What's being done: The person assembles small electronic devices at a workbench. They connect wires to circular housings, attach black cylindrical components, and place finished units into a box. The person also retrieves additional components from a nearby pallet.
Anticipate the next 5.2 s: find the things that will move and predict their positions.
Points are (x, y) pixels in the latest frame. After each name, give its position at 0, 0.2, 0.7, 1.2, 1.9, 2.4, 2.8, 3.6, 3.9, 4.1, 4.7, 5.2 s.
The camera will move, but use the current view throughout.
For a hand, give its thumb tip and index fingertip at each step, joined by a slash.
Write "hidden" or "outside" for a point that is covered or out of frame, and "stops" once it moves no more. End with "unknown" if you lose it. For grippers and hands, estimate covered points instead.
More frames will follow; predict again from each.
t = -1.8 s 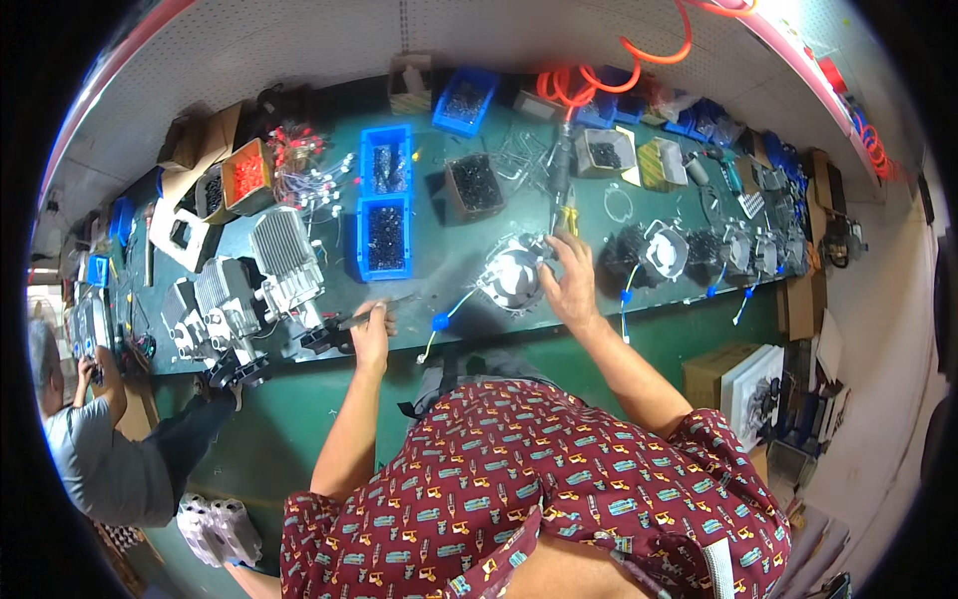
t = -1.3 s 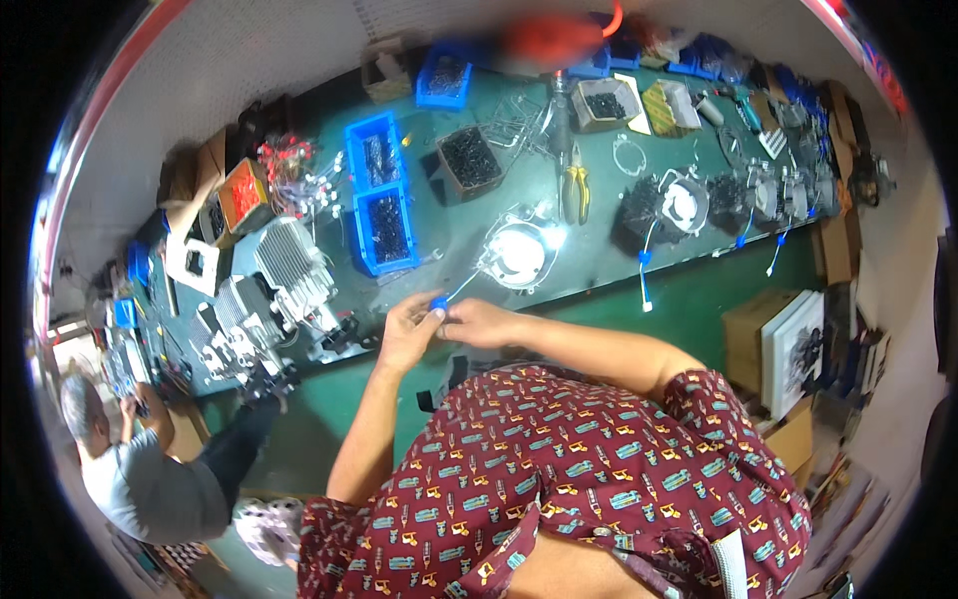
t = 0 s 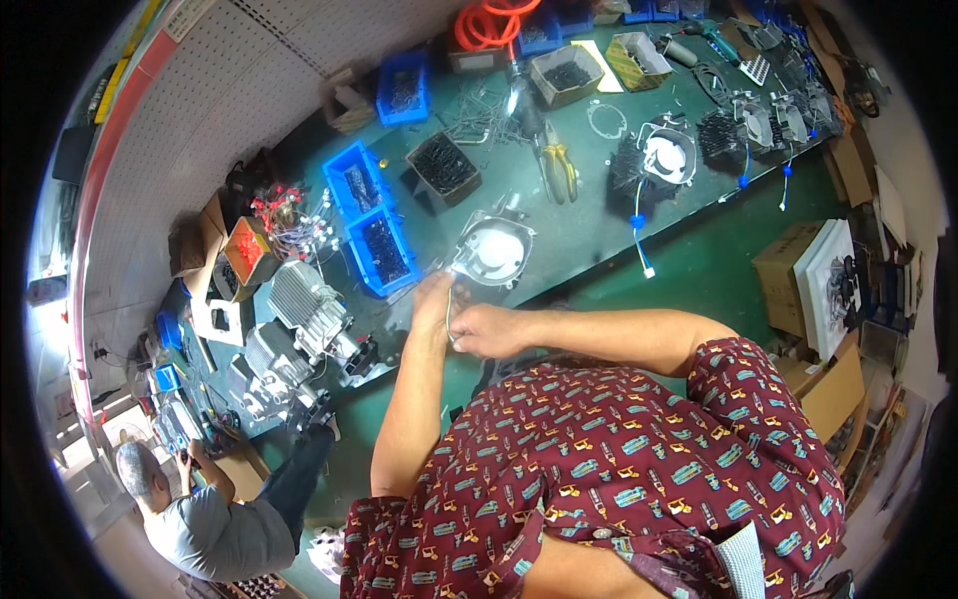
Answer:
left hand: (453, 270)/(454, 273) (455, 268)/(459, 268) (455, 276)/(455, 270) (454, 277)/(452, 267) (456, 283)/(451, 276) (455, 282)/(448, 273) (454, 284)/(451, 276) (447, 282)/(452, 280) (452, 287)/(457, 293) (460, 294)/(457, 297) (458, 285)/(466, 294) (461, 287)/(455, 293)
right hand: (458, 349)/(469, 346) (469, 330)/(473, 324) (481, 221)/(487, 205) (480, 221)/(486, 204) (478, 224)/(486, 208) (478, 223)/(487, 209) (478, 225)/(486, 210) stops

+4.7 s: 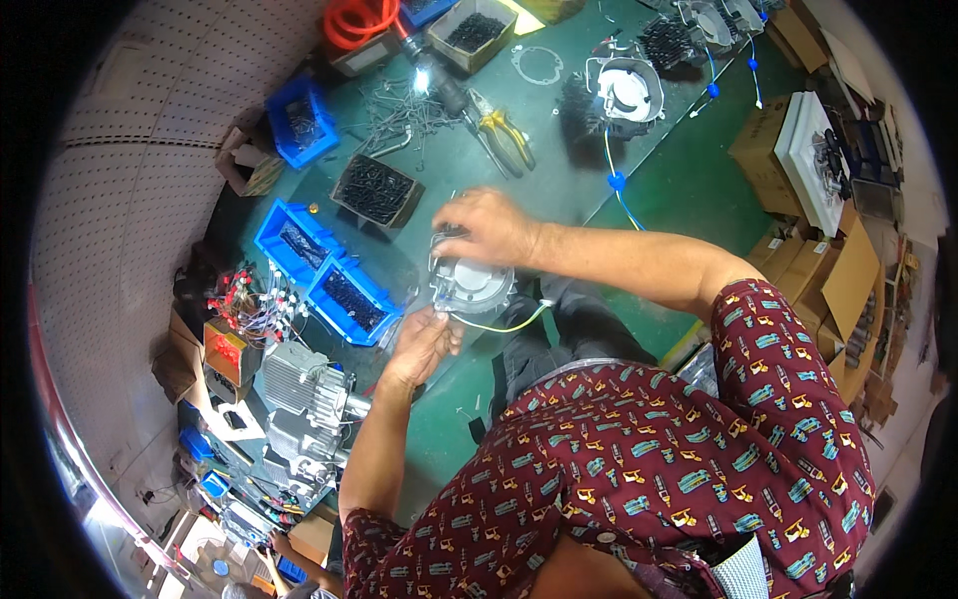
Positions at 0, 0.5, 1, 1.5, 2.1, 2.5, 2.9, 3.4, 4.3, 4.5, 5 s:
round finned metal housing with wire: (623, 90) (623, 90) (623, 90) (623, 90) (623, 90) (623, 90) (623, 90) (623, 90) (620, 90) (602, 90) (619, 103)
left hand: (442, 312)/(455, 316) (446, 311)/(443, 318) (437, 306)/(445, 318) (437, 303)/(450, 307) (437, 302)/(444, 300) (426, 294)/(439, 300) (463, 273)/(465, 269) (573, 176)/(552, 170) (563, 136)/(565, 135) (563, 141)/(565, 140) (564, 157)/(556, 155)
right hand: (441, 254)/(443, 228) (442, 254)/(444, 226) (439, 254)/(438, 229) (439, 248)/(440, 223) (438, 248)/(440, 221) (438, 244)/(436, 210) (602, 207)/(616, 179) (600, 212)/(607, 228) (640, 211)/(642, 211) (635, 144)/(629, 135) (571, 89)/(561, 76)

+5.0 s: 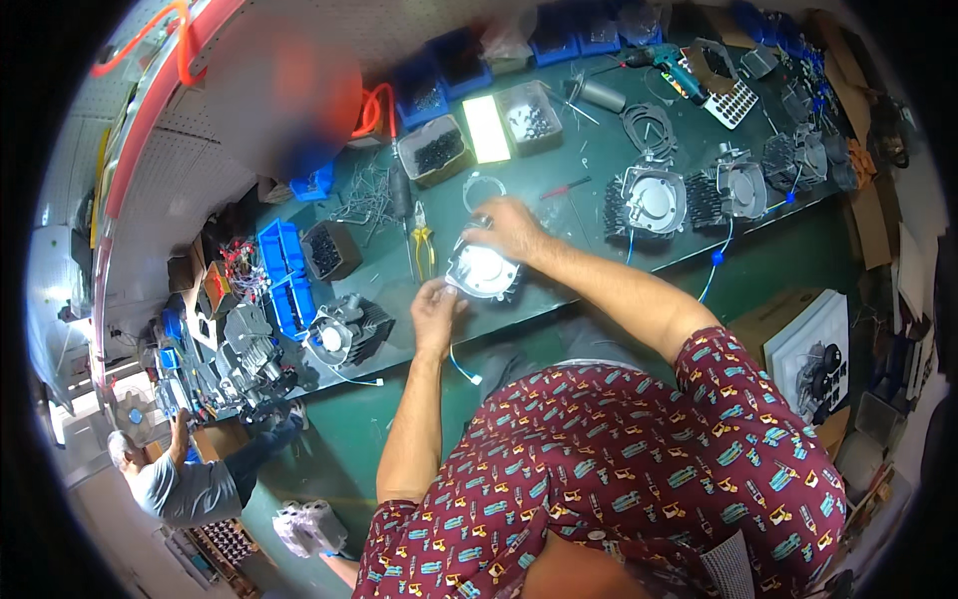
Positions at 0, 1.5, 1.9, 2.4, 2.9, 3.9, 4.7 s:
left hand: (450, 286)/(451, 280) (455, 306)/(455, 297) (454, 307)/(455, 297) (453, 302)/(458, 306) (446, 305)/(457, 308) (459, 309)/(449, 294) (452, 302)/(453, 299)

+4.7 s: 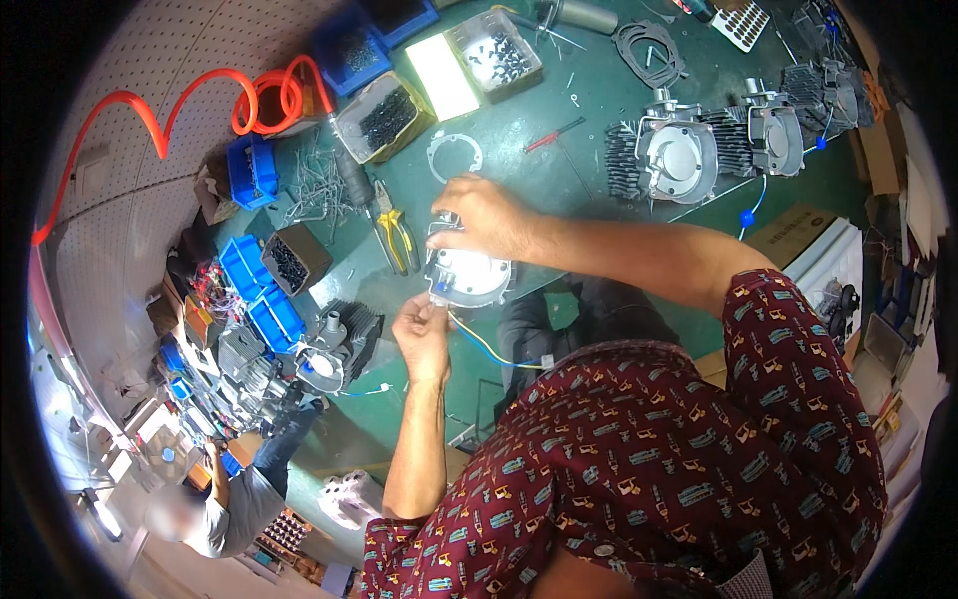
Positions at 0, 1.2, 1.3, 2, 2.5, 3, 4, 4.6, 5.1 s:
left hand: (440, 299)/(441, 294) (453, 308)/(449, 305) (453, 307)/(452, 311) (451, 307)/(444, 306) (446, 305)/(457, 316) (451, 305)/(444, 293) (446, 304)/(455, 306) (454, 304)/(464, 310) (456, 306)/(450, 306)

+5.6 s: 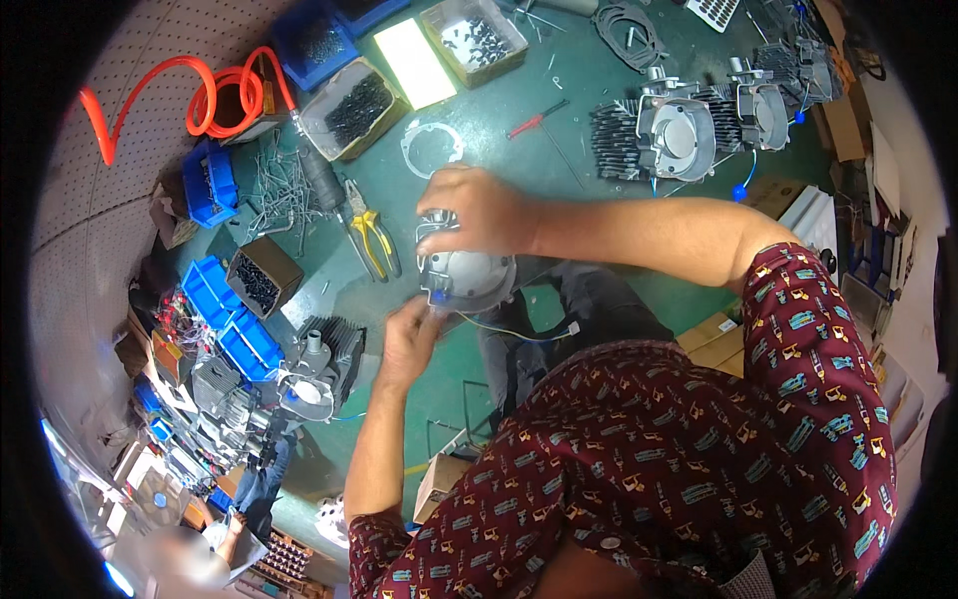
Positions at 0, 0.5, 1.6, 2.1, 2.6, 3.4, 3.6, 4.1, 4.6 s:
left hand: (442, 307)/(445, 315) (441, 310)/(452, 318) (392, 303)/(388, 301) unknown
right hand: (429, 255)/(427, 217) (432, 254)/(427, 223) (421, 248)/(410, 206) (612, 248)/(604, 225) (637, 241)/(628, 215) (645, 259)/(644, 251) (652, 260)/(653, 250) (685, 158)/(677, 128) (624, 119)/(611, 87)

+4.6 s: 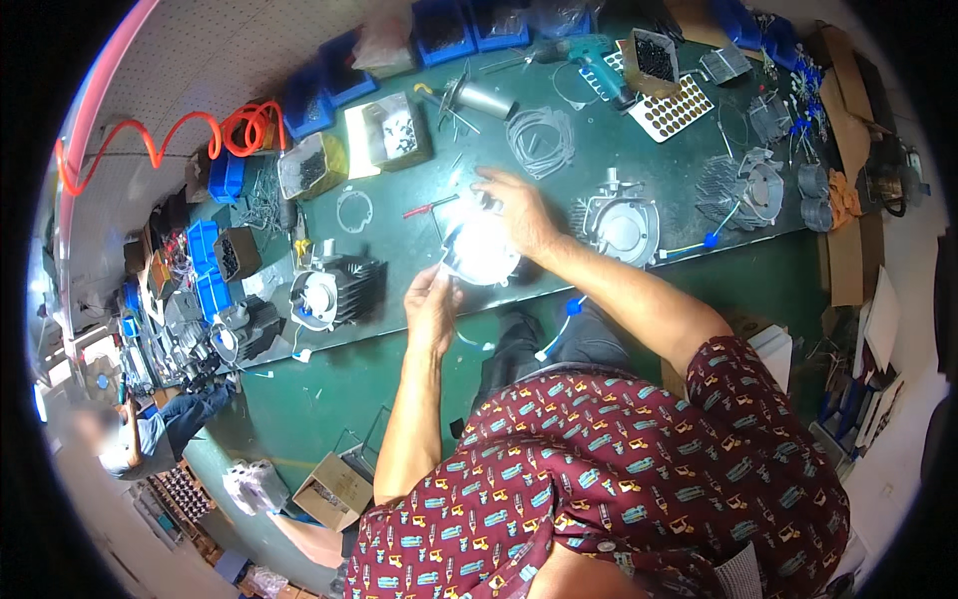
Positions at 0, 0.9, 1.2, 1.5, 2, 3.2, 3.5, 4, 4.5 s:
left hand: (444, 273)/(446, 265) (447, 289)/(443, 281) (447, 295)/(435, 279) (447, 296)/(440, 286) (446, 287)/(443, 286) (453, 293)/(446, 298) (448, 287)/(458, 299) (457, 288)/(452, 294) (446, 268)/(461, 285)

